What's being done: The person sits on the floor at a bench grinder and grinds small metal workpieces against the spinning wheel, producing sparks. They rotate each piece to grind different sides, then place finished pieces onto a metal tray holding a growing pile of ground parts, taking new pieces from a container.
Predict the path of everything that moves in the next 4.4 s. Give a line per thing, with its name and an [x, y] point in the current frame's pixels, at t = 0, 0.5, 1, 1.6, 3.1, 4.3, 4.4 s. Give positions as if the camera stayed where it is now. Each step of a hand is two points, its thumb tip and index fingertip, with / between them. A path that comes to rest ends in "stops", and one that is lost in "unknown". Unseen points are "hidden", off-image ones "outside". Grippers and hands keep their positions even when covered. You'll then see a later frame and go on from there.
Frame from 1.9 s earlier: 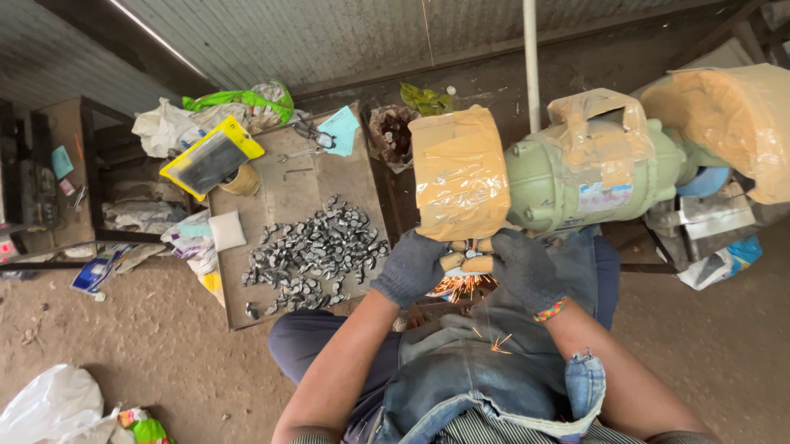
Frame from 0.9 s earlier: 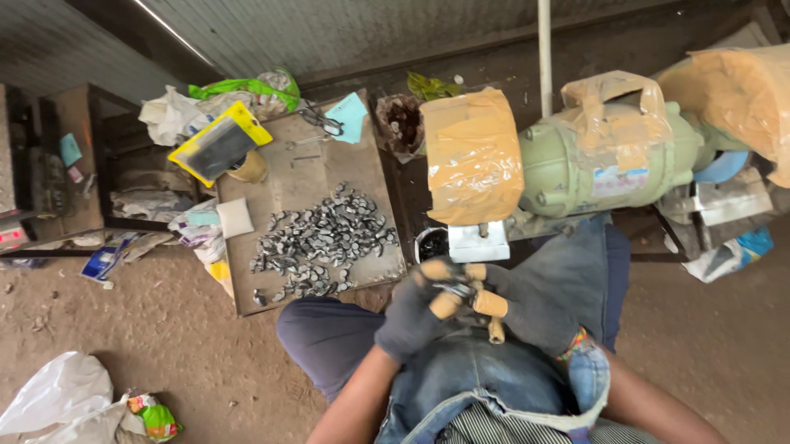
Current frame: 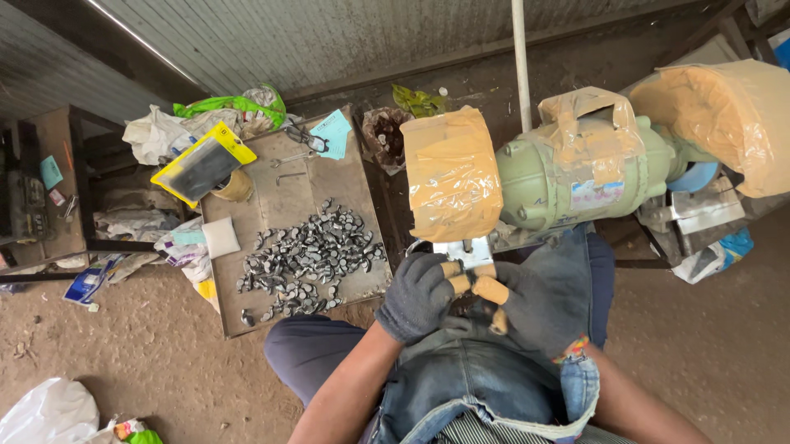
small metal workpiece: [470, 277] [468, 248] [471, 267] hidden hidden hidden hidden
left hand: [456, 301]/[454, 279] [461, 258]/[458, 236] [453, 288]/[455, 271] [336, 272]/[332, 267] [450, 258]/[449, 246] [459, 294]/[454, 269] [456, 269]/[447, 252]
right hand: [477, 284]/[469, 280] [470, 283]/[470, 254] [473, 290]/[478, 270] [458, 314]/[465, 298] [462, 264]/[466, 242] [479, 284]/[475, 273] [475, 268]/[487, 255]

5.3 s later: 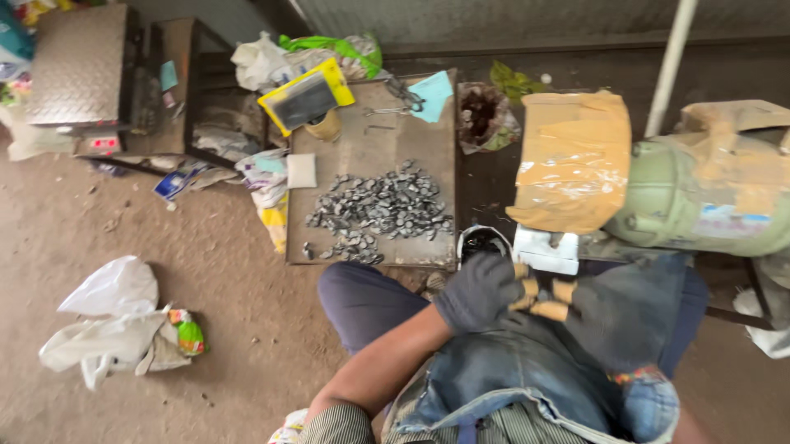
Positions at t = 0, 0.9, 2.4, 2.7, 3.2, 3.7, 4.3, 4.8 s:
small metal workpiece: hidden hidden hidden [462, 257] [554, 247] [548, 247] hidden hidden
left hand: [518, 299]/[527, 288] [499, 280]/[500, 265] [426, 240]/[421, 230] [466, 256]/[466, 245] [542, 251]/[538, 228] [533, 253]/[536, 234] [432, 228]/[440, 211] [510, 304]/[518, 272]
right hand: [545, 309]/[551, 290] [531, 317]/[537, 283] [523, 310]/[532, 298] [512, 308]/[524, 275] [551, 266]/[560, 253] [550, 255]/[561, 240] [521, 310]/[531, 294] [518, 314]/[523, 288]

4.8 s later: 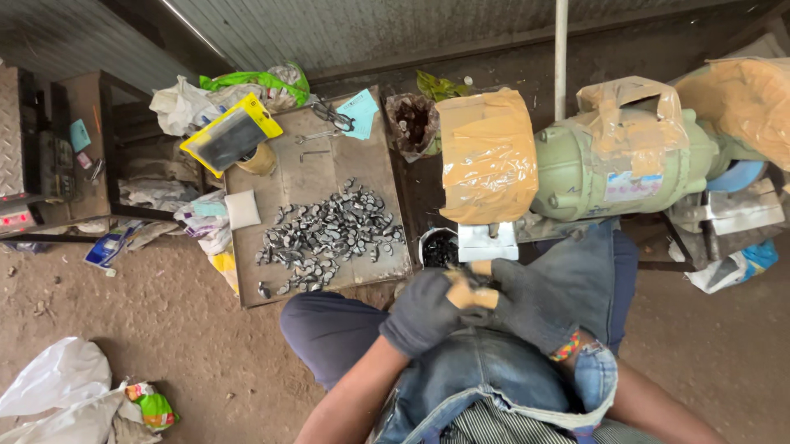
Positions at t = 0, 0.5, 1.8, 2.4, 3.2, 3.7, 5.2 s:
small metal workpiece: [470, 280] [492, 246] hidden hidden hidden hidden hidden
small metal workpiece: hidden hidden hidden [490, 244] [490, 268] hidden hidden
left hand: [463, 303]/[463, 272] [481, 252]/[472, 229] [376, 243]/[365, 224] [479, 254]/[471, 231] [472, 281]/[477, 263] [397, 264]/[406, 250] [477, 251]/[467, 227]
right hand: [471, 311]/[471, 285] [494, 268]/[504, 244] [478, 307]/[487, 291] [495, 265]/[504, 250] [492, 284]/[492, 265] [482, 301]/[491, 287] [495, 261]/[502, 239]

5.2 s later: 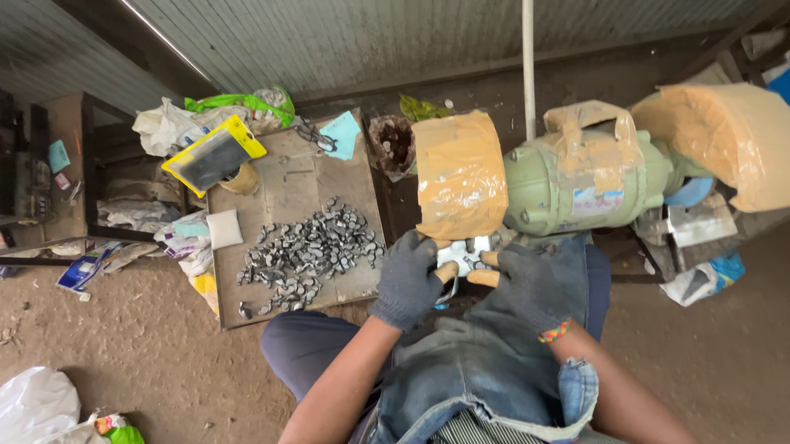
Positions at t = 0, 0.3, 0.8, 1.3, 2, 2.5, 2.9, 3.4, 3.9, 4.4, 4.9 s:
small metal workpiece: hidden hidden hidden hidden [459, 293] [470, 259] [470, 285] hidden hidden hidden hidden
small metal workpiece: hidden hidden hidden hidden hidden hidden hidden hidden [466, 261] [469, 260] [452, 306]
left hand: [456, 268]/[446, 244] [460, 259]/[460, 243] [449, 265]/[453, 251] [381, 283]/[384, 264] [444, 295]/[446, 277] [457, 264]/[457, 249] [450, 303]/[457, 283] [369, 274]/[372, 252] [458, 268]/[446, 242] [458, 267]/[458, 245] [426, 317]/[433, 288]
right hand: [474, 278]/[481, 256] [471, 272]/[477, 252] [465, 269]/[460, 248] [459, 318]/[466, 305] [465, 313]/[465, 288] [470, 272]/[471, 251] [472, 302]/[471, 283] [461, 320]/[468, 301] [474, 282]/[480, 259] [475, 266]/[475, 250] [461, 324]/[471, 311]

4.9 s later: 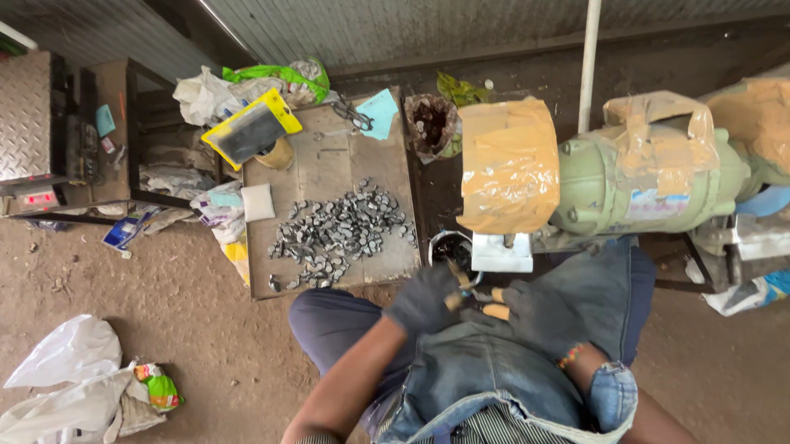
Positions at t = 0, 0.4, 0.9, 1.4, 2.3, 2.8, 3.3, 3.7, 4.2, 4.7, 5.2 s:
small metal workpiece: hidden hidden [484, 279] [507, 250] hidden hidden hidden hidden hidden hidden hidden
small metal workpiece: hidden hidden hidden hidden hidden [499, 270] [507, 250] [502, 246] hidden hidden hidden
small metal workpiece: hidden hidden hidden hidden hidden hidden hidden hidden hidden [490, 296] [509, 249]
left hand: [453, 304]/[463, 275] [410, 245]/[417, 228] [474, 284]/[477, 260] [483, 250]/[495, 237] [415, 266]/[418, 250] [489, 286]/[498, 266] [483, 248]/[495, 235] [491, 255]/[489, 240] [390, 249]/[388, 224] [479, 300]/[475, 260] [499, 253]/[498, 233]
right hand: [490, 315]/[502, 302] [492, 312]/[499, 301] [489, 302]/[488, 271] [505, 264]/[511, 243] [489, 305]/[499, 291] [508, 287]/[498, 282] [505, 266]/[513, 248] [501, 257]/[508, 237] [495, 308]/[504, 294] [493, 315]/[487, 284] [506, 262]/[512, 243]

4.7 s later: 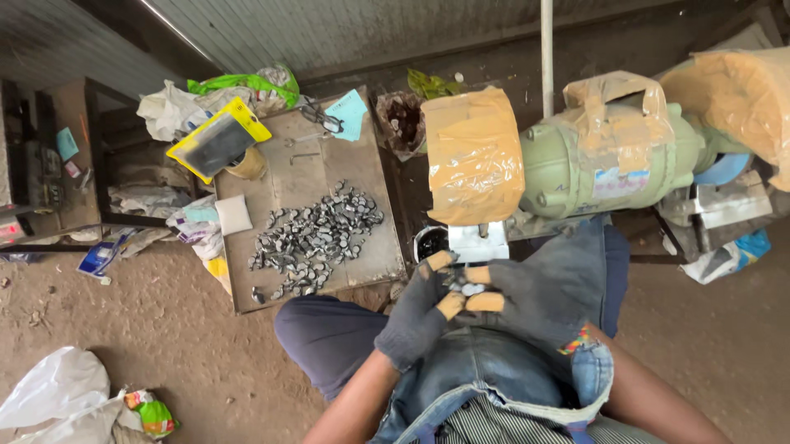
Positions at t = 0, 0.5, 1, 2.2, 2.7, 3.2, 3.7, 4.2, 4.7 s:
small metal workpiece: [469, 289] [484, 241] [482, 249] hidden hidden hidden hidden hidden hidden
small metal workpiece: hidden hidden hidden hidden hidden hidden hidden [398, 268] [424, 259]
pile of small metal parts: [314, 236] [314, 236] [314, 236] [317, 232] [335, 232] [351, 229] stops
left hand: [458, 294]/[452, 254] [476, 245]/[473, 226] [474, 275]/[475, 262] [375, 232]/[342, 247] [275, 209]/[249, 223] [337, 225]/[322, 230] [330, 229]/[335, 225] [385, 277]/[389, 261] [336, 248]/[342, 246]
right hand: [473, 308]/[465, 278] [482, 253]/[487, 235] [488, 273]/[492, 254] [486, 296]/[494, 281] [504, 303]/[510, 288] [495, 299]/[506, 288] [484, 300]/[490, 285] [404, 293]/[403, 269] [430, 278]/[426, 255]

